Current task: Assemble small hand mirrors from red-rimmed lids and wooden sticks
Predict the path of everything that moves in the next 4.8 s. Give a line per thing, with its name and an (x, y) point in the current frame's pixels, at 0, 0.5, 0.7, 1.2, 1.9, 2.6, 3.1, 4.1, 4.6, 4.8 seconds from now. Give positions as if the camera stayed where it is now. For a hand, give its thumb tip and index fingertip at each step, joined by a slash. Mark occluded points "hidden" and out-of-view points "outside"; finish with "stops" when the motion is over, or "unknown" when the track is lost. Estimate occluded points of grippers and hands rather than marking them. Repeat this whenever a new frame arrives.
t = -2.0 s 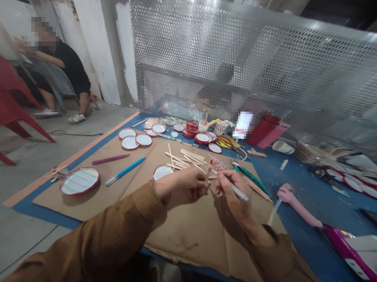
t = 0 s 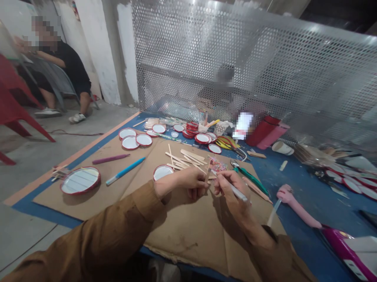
light grey pen: (236, 191) (234, 191) (237, 191) (234, 190) (236, 191) (235, 191) (235, 191) (273, 192) (255, 192) (255, 192)
right hand: (219, 176)/(216, 178) (217, 177)/(214, 178) (221, 176)/(217, 177) (219, 176)/(215, 176) (218, 176)/(216, 181) (219, 176)/(216, 181) (217, 177)/(214, 180) (275, 192)/(263, 185) (264, 190)/(247, 182) (262, 188)/(250, 180)

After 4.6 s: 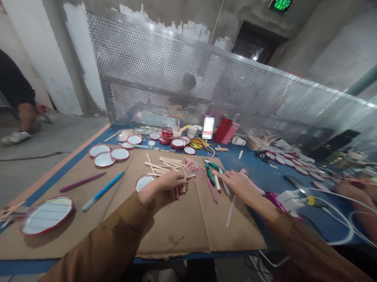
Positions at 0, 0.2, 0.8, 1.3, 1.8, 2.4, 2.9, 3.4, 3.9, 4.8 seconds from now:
white marker with red end: (217, 183) (217, 183) (217, 181) (216, 175) (194, 173) (192, 184) stops
right hand: (228, 178)/(217, 174) (227, 176)/(219, 172) (217, 178)/(221, 182) (215, 174)/(216, 177) (197, 174)/(198, 167) (194, 179)/(192, 179) stops

